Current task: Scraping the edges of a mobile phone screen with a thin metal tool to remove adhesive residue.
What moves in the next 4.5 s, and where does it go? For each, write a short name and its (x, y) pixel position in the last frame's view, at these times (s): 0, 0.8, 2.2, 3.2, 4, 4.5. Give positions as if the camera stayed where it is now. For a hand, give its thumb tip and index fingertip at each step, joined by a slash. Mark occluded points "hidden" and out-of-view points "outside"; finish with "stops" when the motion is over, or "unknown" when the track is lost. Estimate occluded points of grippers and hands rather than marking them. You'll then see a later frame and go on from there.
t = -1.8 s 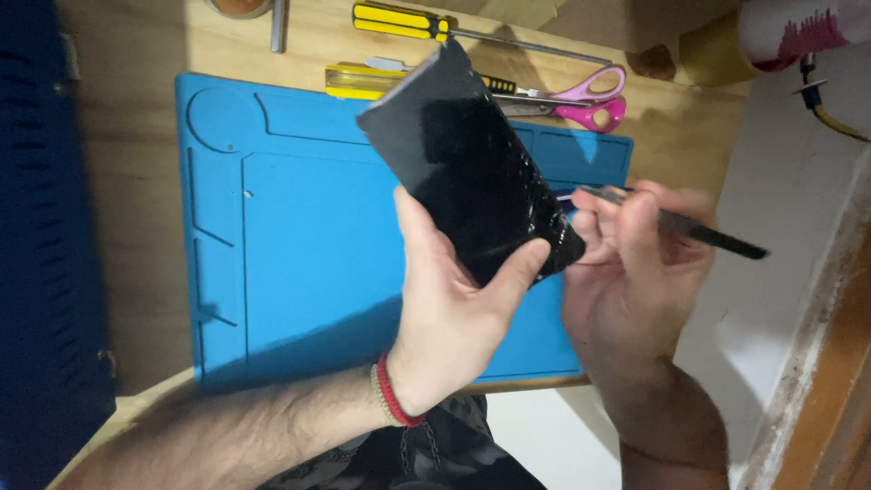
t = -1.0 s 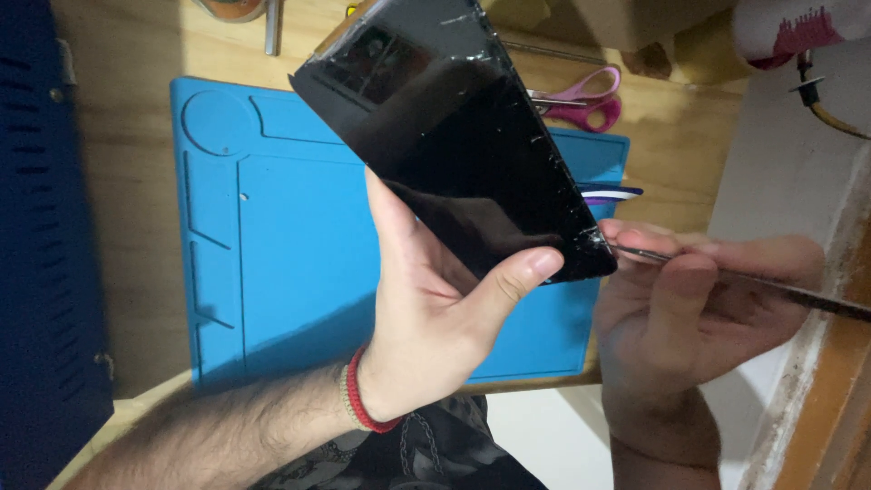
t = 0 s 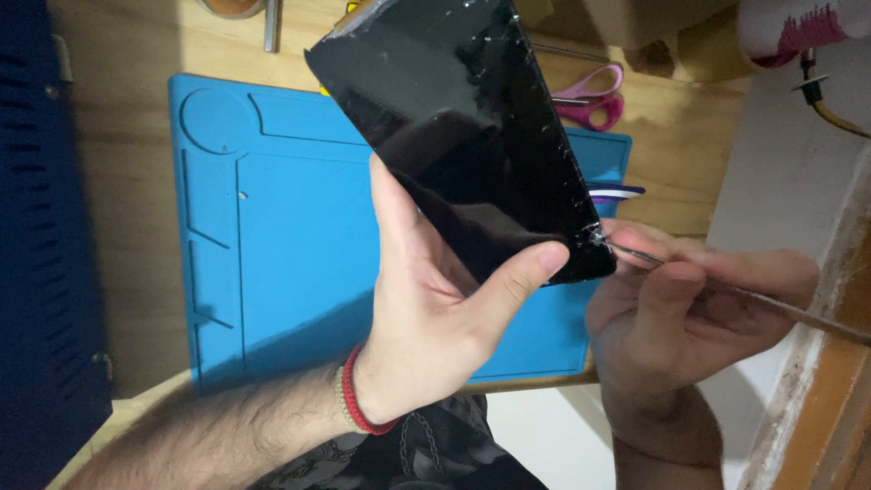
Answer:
cracked black phone screen: (460, 143) (462, 140) (481, 126) (475, 130) (536, 193) (463, 133)
thin metal scalpel: (738, 293) (739, 278) (677, 173) (636, 274) (647, 271) (636, 258)
left hand: (555, 246)/(433, 109) (555, 242)/(433, 100) (527, 200)/(486, 106) (547, 246)/(435, 130) (563, 273)/(561, 260) (544, 244)/(431, 148)
right hand: (684, 266)/(713, 262) (669, 251)/(701, 248) (605, 173)/(609, 170) (573, 226)/(604, 219) (595, 224)/(609, 220) (570, 217)/(595, 204)

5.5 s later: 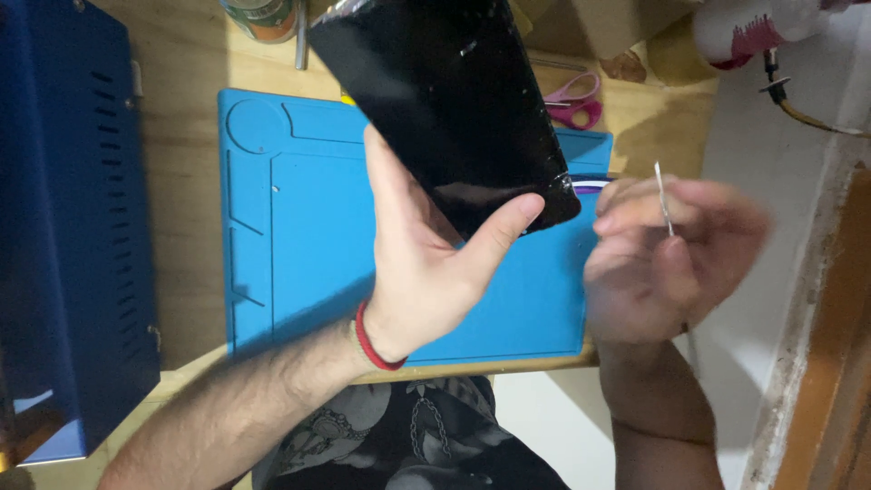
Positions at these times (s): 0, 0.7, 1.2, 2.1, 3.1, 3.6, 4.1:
cracked black phone screen: (449, 109) (461, 108) (451, 106) (451, 108) (445, 122) (431, 119) (432, 102)
thin metal scalpel: (674, 245) (693, 249) (685, 234) (683, 235) (648, 217) (609, 194) (624, 190)
left hand: (531, 195)/(417, 88) (538, 198)/(424, 80) (529, 191)/(414, 75) (530, 193)/(414, 78) (527, 198)/(419, 101) (508, 181)/(408, 107) (504, 168)/(409, 89)
right hand: (677, 247)/(693, 196) (671, 240)/(689, 198) (637, 226)/(627, 200) (626, 203)/(639, 208) (609, 193)/(615, 197) (579, 178)/(582, 175) (574, 176)/(582, 170)

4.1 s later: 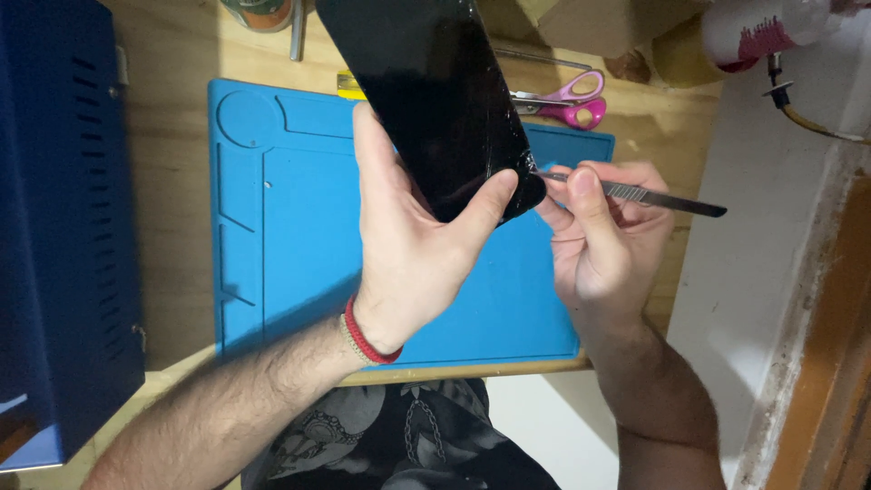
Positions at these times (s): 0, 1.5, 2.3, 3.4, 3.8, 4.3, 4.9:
cracked black phone screen: (435, 98) (446, 108) (442, 103) (499, 140) (484, 126) (450, 110) (467, 119)
thin metal scalpel: (630, 193) (645, 209) (649, 218) (615, 254) (656, 215) (560, 255) (664, 310)
left hand: (509, 168)/(411, 83) (524, 183)/(410, 75) (519, 179)/(404, 79) (532, 225)/(514, 202) (533, 219)/(477, 168) (536, 205)/(409, 68) (553, 232)/(445, 90)
right hand: (579, 178)/(587, 172) (602, 195)/(616, 192) (592, 196)/(609, 197) (560, 195)/(578, 200) (620, 169)/(622, 169) (545, 189)/(550, 156) (620, 289)/(637, 276)

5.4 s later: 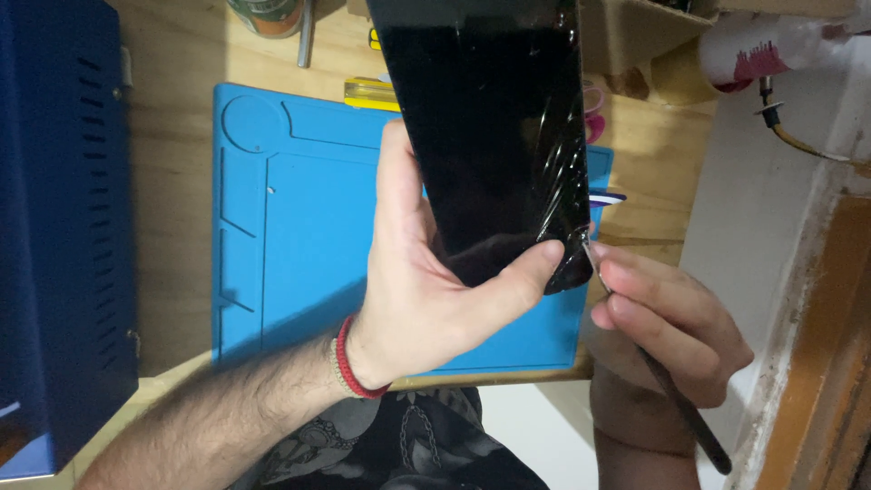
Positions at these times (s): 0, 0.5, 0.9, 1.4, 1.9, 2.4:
cracked black phone screen: (490, 136) (482, 135) (476, 129) (471, 126) (464, 122) (471, 118)
thin metal scalpel: (653, 354) (622, 347) (596, 336) (602, 336) (605, 330) (667, 308)
left hand: (553, 244)/(475, 124) (543, 225)/(469, 116) (539, 219)/(469, 120) (533, 216)/(463, 107) (533, 209)/(455, 98) (539, 213)/(457, 114)
right hand: (595, 318)/(619, 311) (573, 308)/(589, 294) (578, 269)/(571, 280) (592, 263)/(576, 277) (570, 278)/(571, 277) (659, 259)/(657, 216)

